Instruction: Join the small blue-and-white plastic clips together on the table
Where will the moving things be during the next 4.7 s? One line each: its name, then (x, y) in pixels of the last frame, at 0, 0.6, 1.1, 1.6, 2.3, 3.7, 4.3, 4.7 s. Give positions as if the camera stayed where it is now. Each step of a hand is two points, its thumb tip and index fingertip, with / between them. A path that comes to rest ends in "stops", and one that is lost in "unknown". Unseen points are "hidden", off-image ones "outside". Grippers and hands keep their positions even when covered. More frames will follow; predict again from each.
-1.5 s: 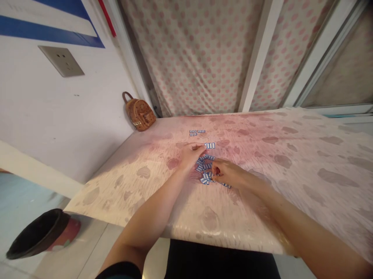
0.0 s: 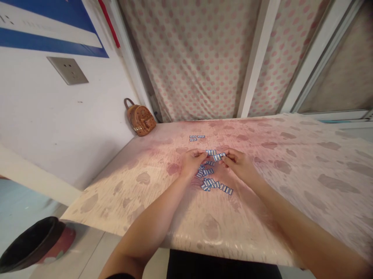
stack of blue-and-white striped clips: (212, 153) (218, 155) (219, 155) (219, 156) (204, 146) (207, 149) (211, 154) (216, 157)
blue-and-white striped clip: hidden hidden hidden hidden (209, 163) (212, 164) (219, 153) hidden
left hand: (209, 153)/(209, 154) (215, 155)/(215, 156) (217, 155)/(216, 157) (217, 155)/(216, 157) (201, 147)/(202, 148) (203, 149)/(204, 150) (208, 154)/(209, 155) (211, 155)/(213, 157)
right hand: (221, 158)/(221, 160) (223, 153)/(228, 155) (221, 155)/(226, 156) (223, 155)/(226, 160) (216, 167)/(209, 169) (217, 166)/(216, 166) (225, 156)/(221, 159) (224, 159)/(225, 163)

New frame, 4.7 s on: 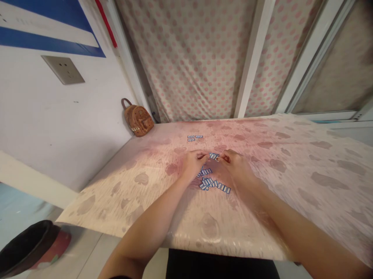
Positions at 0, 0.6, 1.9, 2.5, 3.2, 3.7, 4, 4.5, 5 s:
stack of blue-and-white striped clips: (214, 157) (215, 157) (205, 148) (205, 149) (206, 150) (210, 152) (214, 154) stops
blue-and-white striped clip: hidden hidden hidden (207, 171) (211, 162) (220, 152) (219, 155) hidden hidden
left hand: (209, 155)/(211, 157) (213, 157)/(213, 158) (201, 149)/(201, 150) (201, 150)/(202, 150) (202, 151)/(202, 152) (205, 153)/(207, 154) (210, 154)/(211, 155) stops
right hand: (221, 159)/(223, 163) (221, 158)/(223, 163) (209, 172)/(206, 170) (209, 172)/(208, 174) (214, 161)/(209, 164) (220, 155)/(224, 157) (219, 156)/(222, 160) (218, 157)/(220, 160) (217, 159)/(213, 148)

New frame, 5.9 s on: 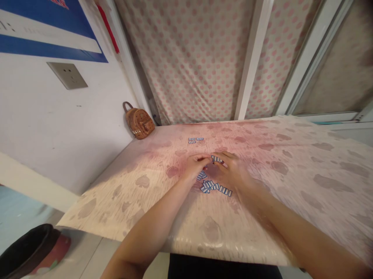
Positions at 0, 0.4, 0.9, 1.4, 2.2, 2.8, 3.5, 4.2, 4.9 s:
stack of blue-and-white striped clips: (216, 159) (210, 155) (200, 148) (202, 150) (208, 154) (216, 157) (218, 157) (216, 157) (205, 149)
blue-and-white striped clip: hidden hidden hidden (214, 175) (220, 158) (221, 157) hidden hidden hidden
left hand: (212, 159)/(213, 158) (207, 155)/(207, 155) (197, 149)/(197, 150) (198, 150)/(200, 151) (204, 155)/(204, 155) (211, 157)/(212, 157) (215, 158)/(215, 159) (212, 156)/(213, 157) (201, 149)/(202, 151)
right hand: (217, 161)/(210, 156) (216, 161)/(212, 155) (208, 176)/(204, 182) (216, 175)/(213, 173) (222, 157)/(224, 160) (219, 160)/(222, 163) (217, 160)/(220, 163) (219, 158)/(220, 154) (209, 171)/(211, 170)

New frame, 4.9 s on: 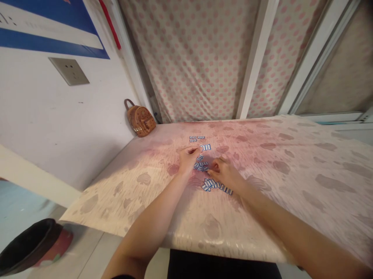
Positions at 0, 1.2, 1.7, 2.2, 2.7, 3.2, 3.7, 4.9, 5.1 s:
stack of blue-and-white striped clips: (206, 147) (211, 152) (217, 155) (219, 157) (219, 156) (218, 157) (218, 157) (205, 142) (202, 139)
blue-and-white striped clip: (208, 170) (224, 153) (221, 156) hidden hidden hidden hidden hidden hidden
left hand: (202, 148)/(203, 149) (207, 152)/(208, 153) (214, 155)/(214, 156) (215, 156)/(216, 157) (214, 156)/(215, 157) (214, 156)/(214, 157) (214, 156)/(214, 157) (200, 142)/(200, 145) (200, 139)/(199, 141)
right hand: (210, 170)/(213, 169) (225, 154)/(226, 158) (218, 158)/(222, 162) unknown

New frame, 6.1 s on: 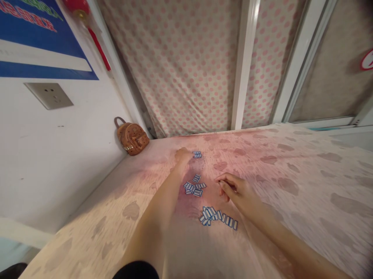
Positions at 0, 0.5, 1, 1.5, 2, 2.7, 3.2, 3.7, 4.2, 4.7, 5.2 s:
blue-and-white striped clip: (196, 178) (196, 178) (196, 175) (215, 177) (225, 173) (215, 177) (210, 184) (208, 178) (208, 177) (202, 174) (209, 177)
blue-and-white striped clip: hidden hidden hidden hidden (190, 184) (199, 174) (207, 180) (207, 176) (213, 196) (212, 195) (212, 176)
right hand: (220, 182)/(216, 185) (224, 177)/(221, 179) (213, 177)/(210, 176) (214, 172)/(216, 175) (221, 169)/(224, 171) (219, 174)/(217, 175) (215, 178)/(210, 179) (214, 176)/(214, 178) (216, 178)/(214, 178) (214, 188)/(213, 190) (216, 177)/(217, 179)

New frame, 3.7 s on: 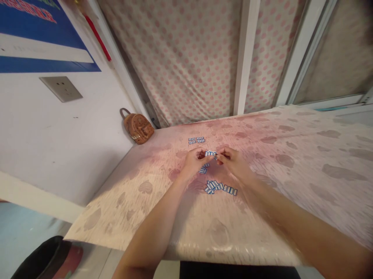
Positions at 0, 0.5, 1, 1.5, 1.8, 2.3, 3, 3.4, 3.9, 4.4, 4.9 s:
blue-and-white striped clip: (210, 155) (216, 172) (215, 172) (215, 155) hidden hidden hidden hidden hidden hidden hidden
left hand: (215, 156)/(210, 156) (207, 153)/(207, 155) (202, 153)/(203, 154) (209, 153)/(209, 155) (210, 154)/(211, 156) (211, 157)/(212, 157) (210, 152)/(210, 154) stops
right hand: (216, 154)/(217, 157) (219, 157)/(217, 157) (217, 166)/(216, 168) (219, 155)/(220, 158) (220, 157)/(220, 158) (219, 157)/(220, 159) (217, 156)/(217, 158) (218, 154)/(219, 159) (219, 154)/(219, 159) (217, 158)/(213, 148) (218, 154)/(218, 156)

